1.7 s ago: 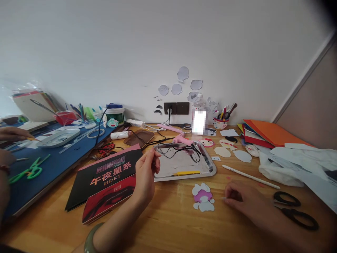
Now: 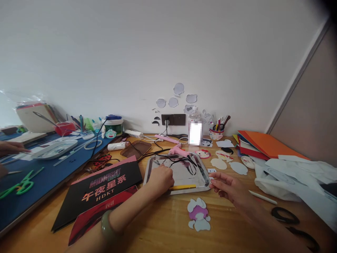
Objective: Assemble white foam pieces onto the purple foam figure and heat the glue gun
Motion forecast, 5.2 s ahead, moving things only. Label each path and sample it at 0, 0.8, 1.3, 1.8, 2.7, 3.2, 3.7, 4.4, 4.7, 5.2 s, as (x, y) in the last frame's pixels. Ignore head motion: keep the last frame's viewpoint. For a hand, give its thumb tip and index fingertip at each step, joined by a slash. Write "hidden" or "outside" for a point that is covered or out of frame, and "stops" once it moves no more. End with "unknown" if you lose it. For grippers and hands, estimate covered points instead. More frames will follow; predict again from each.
small white foam piece: (211, 179) (212, 179) (212, 179) (212, 179) (200, 192) (197, 196) (204, 237) (208, 249) (205, 237) (205, 228)
small white foam piece: hidden (168, 185) (168, 186) (172, 168) (189, 192) (185, 195) hidden hidden hidden hidden
left hand: (170, 179)/(171, 180) (165, 186)/(171, 183) (167, 188)/(170, 185) (176, 171)/(175, 170) (191, 190)/(189, 190) (191, 195)/(189, 189) (210, 245)/(204, 232) outside/(205, 249) (210, 243)/(200, 235) (207, 234)/(199, 228)
right hand: (211, 178)/(209, 177) (211, 179)/(210, 177) (212, 179)/(209, 176) (210, 181)/(210, 176) (200, 193)/(199, 188) (198, 198)/(198, 198) outside outside/(207, 250) (205, 247)/(204, 240) (204, 233)/(204, 232)

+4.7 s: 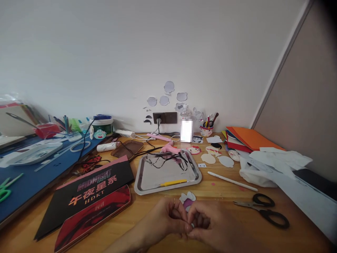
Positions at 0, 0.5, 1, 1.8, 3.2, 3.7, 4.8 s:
small white foam piece: (192, 226) (193, 218) (192, 218) (190, 219) hidden (189, 210) (189, 204)
left hand: (196, 230)/(187, 225) (194, 223)/(187, 219) (193, 219)/(187, 219) (193, 222)/(187, 215) (194, 216)/(190, 214) (191, 214)/(187, 207) (187, 206)/(186, 198)
right hand: (192, 235)/(191, 229) (192, 223)/(192, 222) (194, 224)/(192, 222) (194, 222)/(191, 221) (195, 213)/(196, 224) (192, 208)/(193, 218) (190, 204)/(186, 202)

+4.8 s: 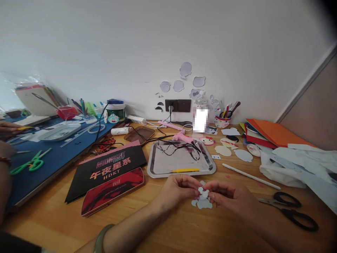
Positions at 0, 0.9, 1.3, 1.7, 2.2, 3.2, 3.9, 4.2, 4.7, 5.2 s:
small white foam piece: (205, 193) (207, 190) (209, 188) (208, 186) (208, 186) (204, 184) (202, 186) hidden hidden hidden
small white foam piece: (201, 190) (197, 186) (196, 185) (195, 183) (194, 183) (192, 180) (199, 185) (194, 176) (192, 173) (193, 176)
left hand: (204, 195)/(203, 187) (200, 191)/(199, 185) (199, 189)/(198, 183) (199, 186)/(197, 182) (198, 184)/(196, 181) (195, 178)/(192, 179) (200, 187)/(200, 188) (194, 178)/(194, 179) (191, 174)/(190, 176) (193, 175)/(192, 177)
right hand: (207, 193)/(201, 190) (209, 190)/(204, 189) (210, 187)/(207, 187) (210, 187)/(205, 185) (209, 186)/(206, 185) (205, 184)/(203, 184) (202, 186)/(200, 179) (206, 198)/(201, 199) (206, 221)/(197, 217) (204, 194)/(199, 188)

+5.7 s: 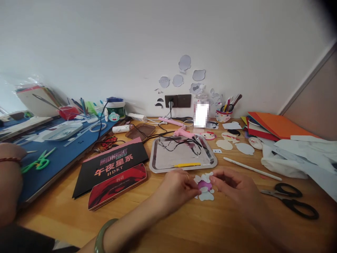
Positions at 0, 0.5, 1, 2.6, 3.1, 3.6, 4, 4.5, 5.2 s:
small white foam piece: (210, 175) (217, 170) (208, 179) (198, 172) (197, 172) (200, 178) (199, 174) (205, 186) (206, 188)
small rounded white foam piece: (196, 192) (196, 188) (196, 184) hidden hidden hidden hidden hidden hidden
small rounded white foam piece: (212, 191) (212, 191) (212, 191) (212, 191) (212, 191) (216, 194) (218, 179) (206, 179) (206, 178)
left hand: (200, 191)/(199, 193) (196, 202)/(194, 203) (200, 177)/(201, 181) (199, 173)/(199, 175) (198, 173)/(197, 175) (200, 178)/(199, 178) (199, 176)/(198, 174) (205, 190)/(210, 187) (206, 191)/(208, 187)
right hand: (209, 177)/(209, 181) (218, 172)/(218, 177) (209, 181)/(208, 188) (221, 190)/(217, 193) (215, 192)/(214, 192) (220, 193)/(219, 194) (218, 181)/(218, 183) (208, 181)/(208, 182) (208, 182)/(209, 182)

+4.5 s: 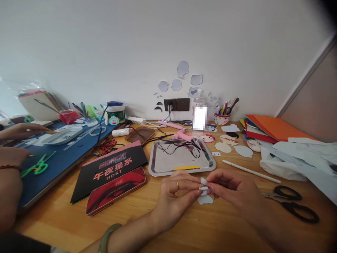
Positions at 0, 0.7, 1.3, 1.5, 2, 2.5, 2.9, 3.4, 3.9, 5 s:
small white foam piece: (203, 189) (204, 191) (200, 186) (200, 186) (199, 179) (194, 173) (194, 177) (195, 181) (197, 186) (180, 209)
small rounded white foam piece: (204, 181) (204, 181) (204, 181) (205, 182) (205, 177) (217, 188) (222, 196) (222, 191) hidden hidden
left hand: (203, 193)/(208, 189) (204, 194)/(206, 190) (201, 188)/(202, 187) (201, 189)/(202, 187) (199, 181)/(200, 182) (195, 176)/(193, 176) (197, 180)/(194, 180) (197, 184)/(194, 181) (198, 191)/(198, 189) (183, 199)/(184, 203)
right hand: (206, 184)/(206, 185) (206, 184)/(207, 184) (207, 185)/(207, 185) (206, 186)/(202, 180) (208, 178)/(206, 176) (218, 186)/(214, 188) (225, 193)/(220, 196) (224, 189)/(219, 191) (220, 193)/(217, 192) (210, 208)/(210, 213)

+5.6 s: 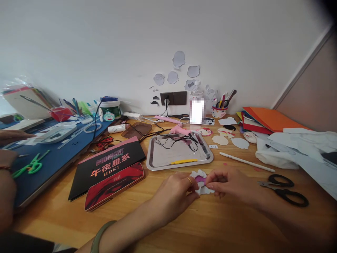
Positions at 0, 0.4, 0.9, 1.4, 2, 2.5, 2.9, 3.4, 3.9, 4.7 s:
small white foam piece: (218, 187) (218, 187) (219, 188) (219, 187) (219, 186) (219, 186) (219, 186) (219, 186) (218, 185) (206, 182)
small white foam piece: (179, 200) (179, 200) (179, 200) (179, 200) (179, 200) (179, 200) (179, 200) (179, 200) (180, 201) (195, 181)
small rounded white foam piece: (198, 196) (196, 194) (192, 191) stops
left hand: (197, 194)/(197, 192) (189, 192)/(193, 195) (189, 190)/(193, 192) (188, 190)/(190, 191) (177, 177)/(181, 180) (179, 181)/(182, 183) (184, 189)/(185, 190) (183, 190)/(184, 190) (178, 203)/(182, 200) (201, 186)/(196, 183)
right hand: (206, 185)/(207, 188) (212, 185)/(210, 185) (220, 182)/(217, 185) (216, 184)/(213, 188) (231, 180)/(229, 185) (220, 185)/(216, 188) (216, 184)/(214, 189) (232, 179)/(227, 180) (222, 185)/(218, 185) (203, 181)/(204, 182)

